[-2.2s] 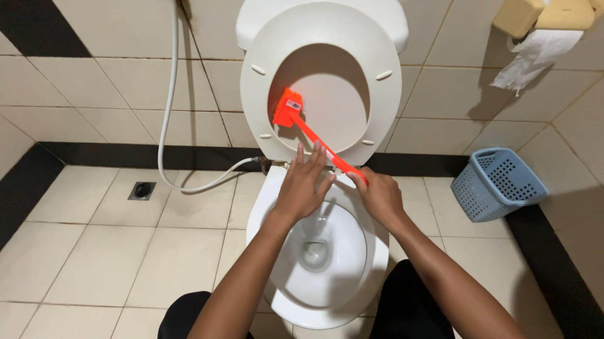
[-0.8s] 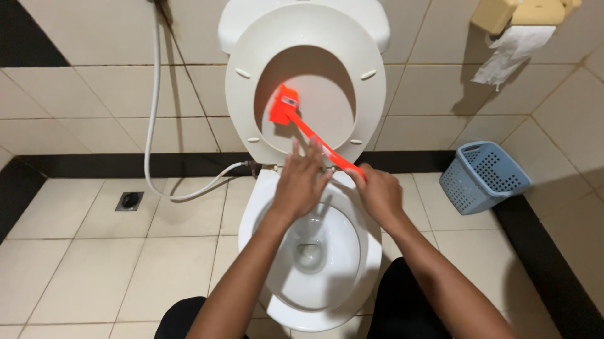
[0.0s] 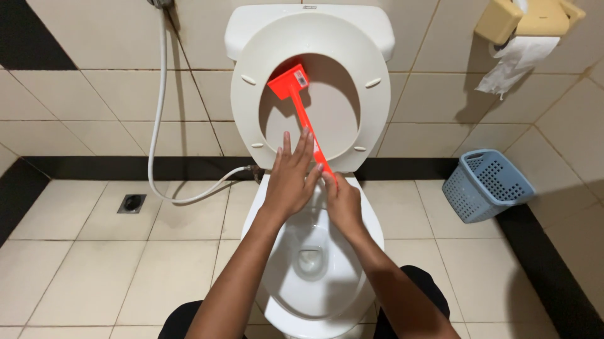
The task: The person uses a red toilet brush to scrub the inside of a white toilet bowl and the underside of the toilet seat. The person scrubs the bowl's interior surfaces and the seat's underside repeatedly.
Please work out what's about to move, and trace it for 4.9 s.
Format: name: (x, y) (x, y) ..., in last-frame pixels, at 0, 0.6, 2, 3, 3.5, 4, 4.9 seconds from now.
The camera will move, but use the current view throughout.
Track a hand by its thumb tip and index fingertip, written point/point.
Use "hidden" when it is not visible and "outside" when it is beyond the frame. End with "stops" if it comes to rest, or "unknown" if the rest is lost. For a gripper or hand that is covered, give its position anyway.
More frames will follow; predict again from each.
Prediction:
red toilet brush: (306, 122) (305, 122) (319, 149) (299, 150) (302, 149) (300, 144) (330, 168)
left hand: (321, 167)/(310, 134) (317, 169)/(307, 135) (318, 198)/(315, 169) (319, 200)/(307, 168) (316, 195)/(309, 166) (317, 191)/(310, 158) (337, 209)/(339, 182)
right hand: (327, 174)/(327, 181) (313, 180)/(310, 194) (312, 202)/(299, 213) (325, 195)/(327, 201) (328, 193)/(334, 202) (332, 189)/(336, 196) (367, 207)/(377, 214)

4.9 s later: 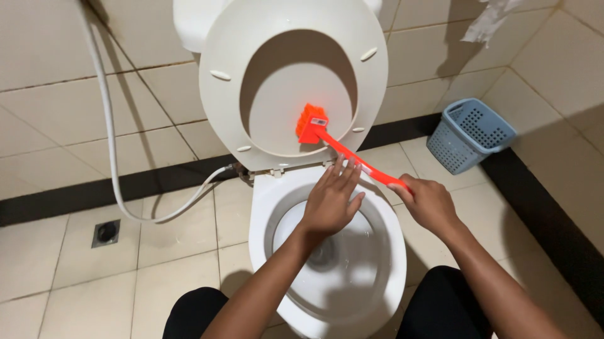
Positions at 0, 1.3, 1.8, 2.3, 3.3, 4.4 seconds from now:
red toilet brush: (343, 151) (348, 143) (345, 137) (349, 132) (347, 129) (337, 145)
left hand: (362, 195)/(358, 165) (354, 194)/(354, 159) (346, 187)/(350, 156) (349, 183)/(353, 149) (346, 179)/(349, 143) (339, 193)/(339, 161)
right hand: (391, 186)/(399, 191) (370, 201)/(368, 215) (357, 197)/(350, 213) (356, 192)/(347, 208) (349, 190)/(337, 204) (342, 201)/(332, 219)

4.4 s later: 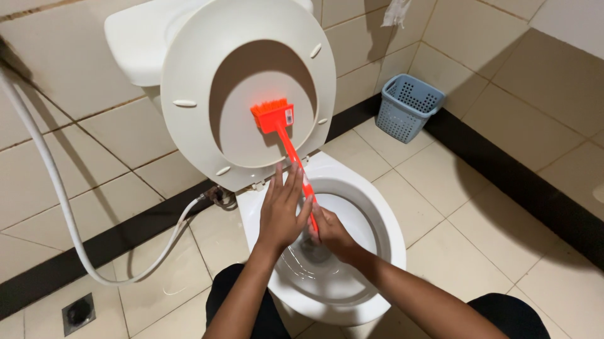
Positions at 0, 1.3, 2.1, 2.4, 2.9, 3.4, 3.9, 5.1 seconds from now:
red toilet brush: (293, 154) (278, 120) (290, 149) (277, 128) (283, 145) (295, 154) (302, 163) (283, 205)
left hand: (309, 199)/(300, 168) (303, 168)/(288, 134) (314, 195)/(300, 164) (306, 176)/(290, 144) (312, 184)/(296, 156) (325, 180)/(305, 159) (334, 189)/(314, 165) (306, 217)/(282, 202)
right hand: (315, 204)/(311, 225) (310, 172)/(307, 193) (319, 198)/(316, 212) (316, 177)/(318, 196) (329, 179)/(332, 187) (341, 170)/(352, 175) (355, 172)/(364, 184) (332, 206)/(315, 194)

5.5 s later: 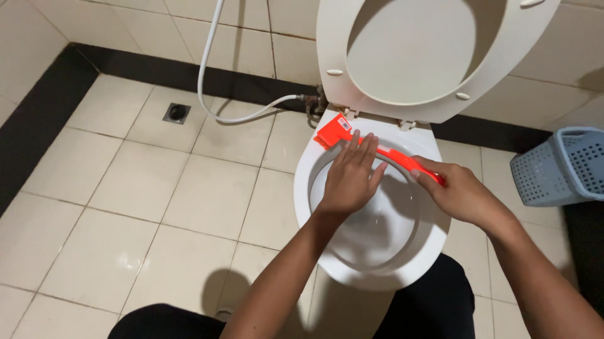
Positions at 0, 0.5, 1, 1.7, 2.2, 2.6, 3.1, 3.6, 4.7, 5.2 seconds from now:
red toilet brush: (372, 147) (361, 141) (361, 145) (419, 161) (423, 155) (420, 154) (427, 158) (431, 152) (430, 163) (448, 194)
left hand: (383, 166)/(374, 138) (371, 155)/(362, 132) (372, 166)/(366, 139) (423, 186)/(424, 156) (427, 181)/(432, 151) (425, 180)/(431, 150) (428, 183)/(436, 152) (429, 171)/(434, 144) (429, 178)/(435, 156) (445, 210)/(453, 184)
right hand: (413, 173)/(409, 160) (396, 167)/(396, 154) (393, 178)/(394, 167) (436, 200)/(437, 194) (438, 193)/(439, 190) (435, 192)/(440, 185) (440, 192)/(445, 191) (435, 179)/(439, 184) (436, 190)/(441, 191) (451, 222)/(458, 224)

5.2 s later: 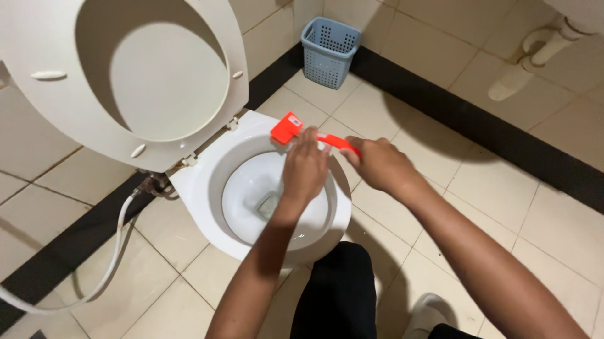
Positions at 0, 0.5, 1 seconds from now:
red toilet brush: (319, 137) (312, 139) (350, 143)
left hand: (329, 148)/(313, 128) (322, 149)/(309, 131) (357, 155)/(346, 135)
right hand: (341, 151)/(345, 147) (337, 154)/(338, 148) (376, 159)/(377, 157)

